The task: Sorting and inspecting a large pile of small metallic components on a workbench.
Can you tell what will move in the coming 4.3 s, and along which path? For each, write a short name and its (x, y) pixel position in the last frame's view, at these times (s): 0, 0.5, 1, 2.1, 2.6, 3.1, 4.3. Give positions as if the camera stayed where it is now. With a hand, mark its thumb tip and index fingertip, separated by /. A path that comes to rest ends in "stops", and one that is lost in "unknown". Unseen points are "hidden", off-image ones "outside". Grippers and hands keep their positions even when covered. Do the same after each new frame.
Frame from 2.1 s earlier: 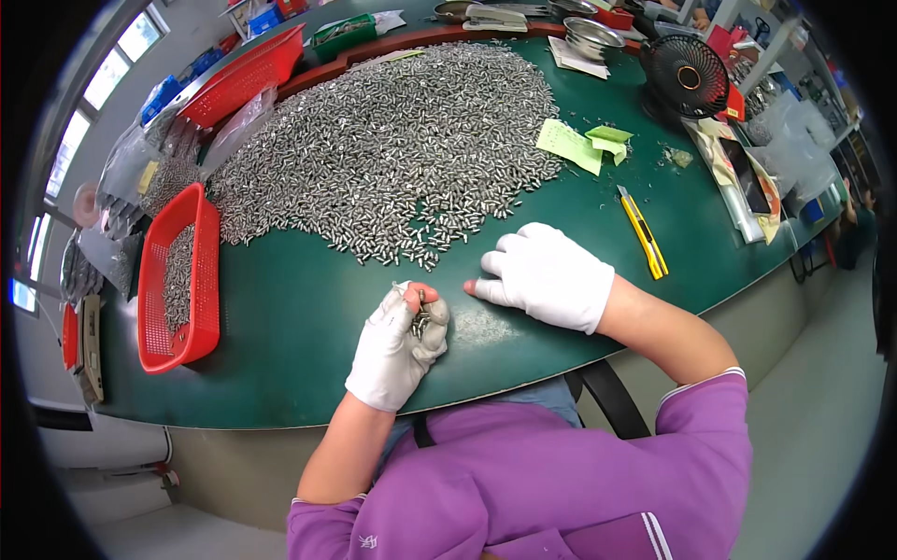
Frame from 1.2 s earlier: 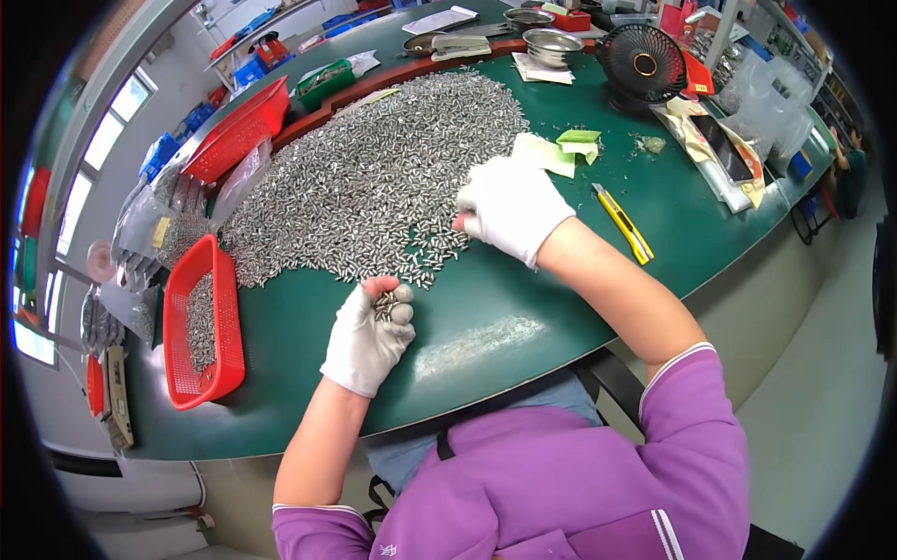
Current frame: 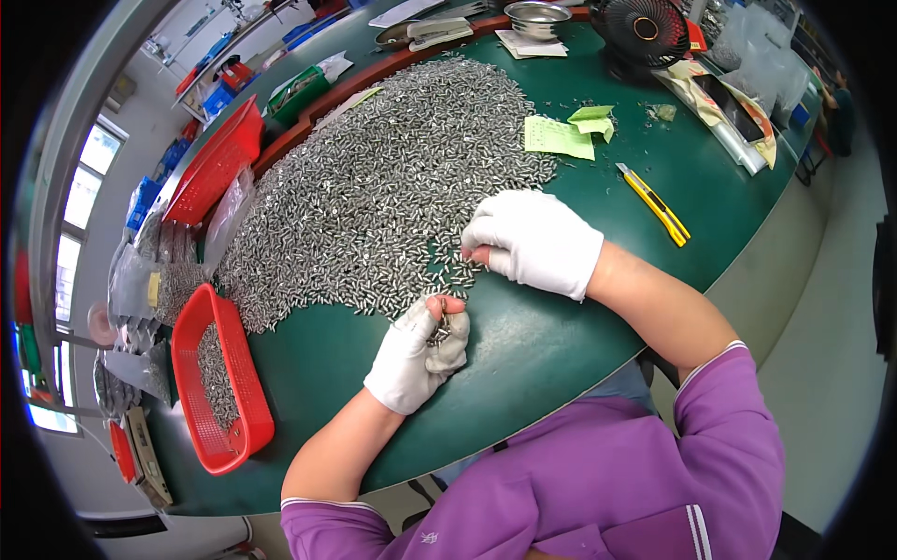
left hand: (431, 297)/(455, 308) (434, 305)/(455, 302) (434, 307)/(452, 306) (426, 300)/(450, 302) (446, 309)/(453, 300) (424, 299)/(448, 304) (428, 305)/(441, 310)
right hand: (478, 260)/(474, 251) (494, 277)/(493, 266) (488, 282)/(489, 271) (483, 270)/(483, 262) (460, 303)/(457, 283) (481, 259)/(477, 250) (480, 258)/(478, 249)

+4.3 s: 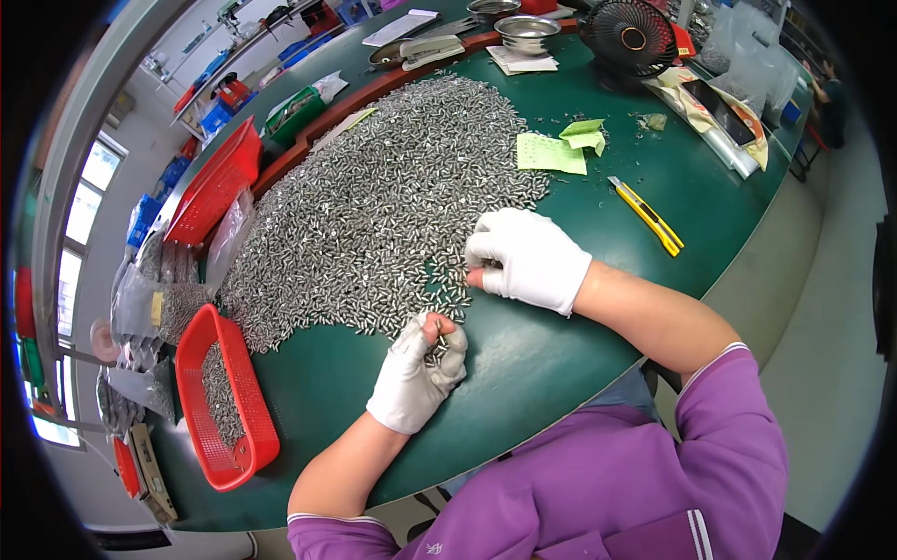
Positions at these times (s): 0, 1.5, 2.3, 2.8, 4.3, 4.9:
right hand: (477, 276)/(475, 267) (459, 299)/(458, 288) (477, 289)/(473, 282) (450, 330)/(446, 312) (458, 301)/(452, 288) (466, 299)/(465, 290)

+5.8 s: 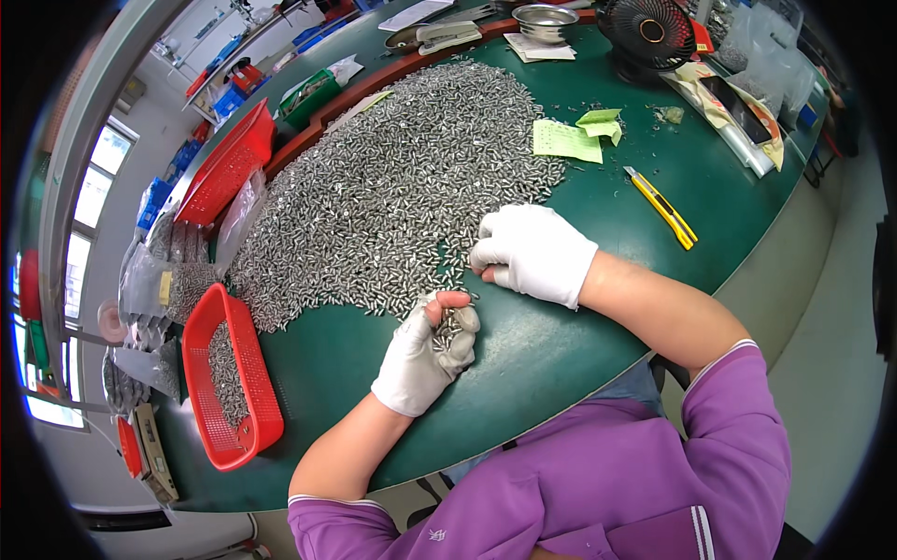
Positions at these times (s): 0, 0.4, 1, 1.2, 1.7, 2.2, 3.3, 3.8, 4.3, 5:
left hand: (429, 299)/(455, 304) (433, 304)/(453, 307) (456, 314)/(464, 311) (449, 308)/(459, 313) (430, 303)/(453, 309) (441, 307)/(461, 306) (434, 305)/(456, 309) (446, 309)/(452, 305) (434, 307)/(449, 309) (450, 308)/(452, 304)
right hand: (488, 273)/(483, 265) (498, 270)/(490, 262) (468, 313)/(462, 297) (470, 292)/(463, 282) (479, 298)/(477, 286) (469, 313)/(466, 293) (474, 280)/(467, 271) (463, 299)/(459, 284) (469, 286)/(457, 275) (465, 302)/(460, 287)

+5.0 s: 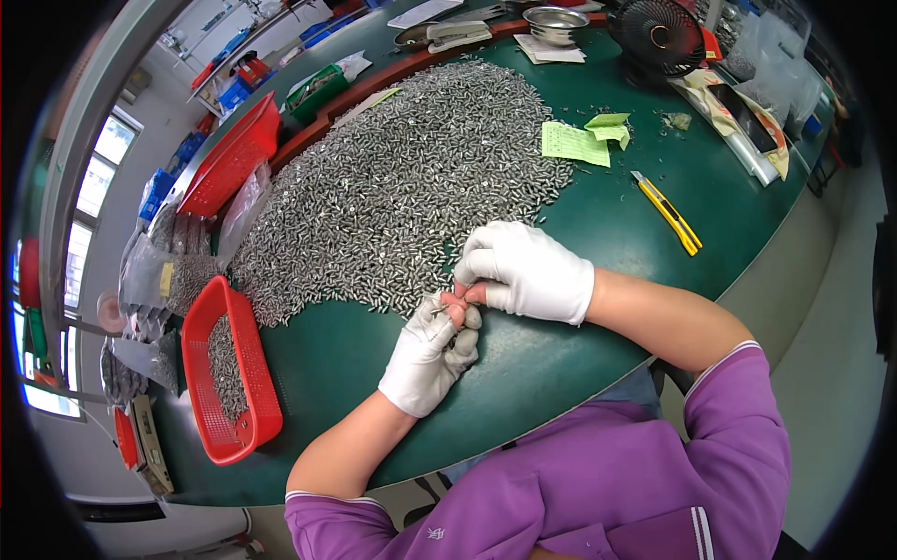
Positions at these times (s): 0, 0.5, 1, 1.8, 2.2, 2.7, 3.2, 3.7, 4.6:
left hand: (455, 307)/(458, 302) (441, 303)/(454, 311) (446, 308)/(459, 305) (455, 309)/(459, 302) (439, 302)/(458, 306) (438, 304)/(457, 303) (451, 310)/(459, 308) (433, 303)/(453, 299) (442, 308)/(455, 310)
right hand: (470, 300)/(466, 285) (476, 275)/(468, 268) (479, 277)/(481, 270) (468, 308)/(467, 289) (475, 263)/(467, 254) (481, 276)/(477, 269) (469, 305)/(462, 290) (479, 300)/(476, 288) (482, 284)/(477, 275)

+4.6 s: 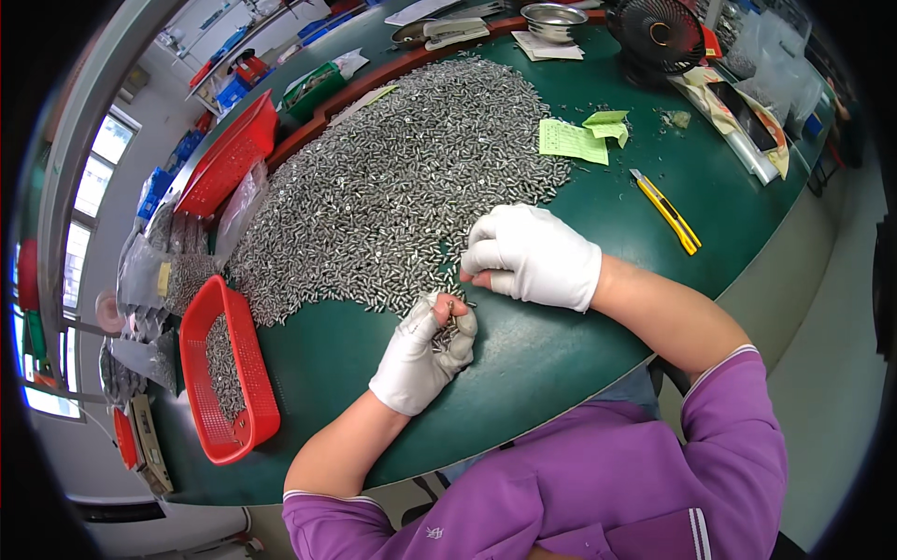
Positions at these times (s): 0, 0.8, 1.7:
right hand: (479, 283)/(475, 274) (481, 295)/(478, 288) (469, 301)/(460, 288)

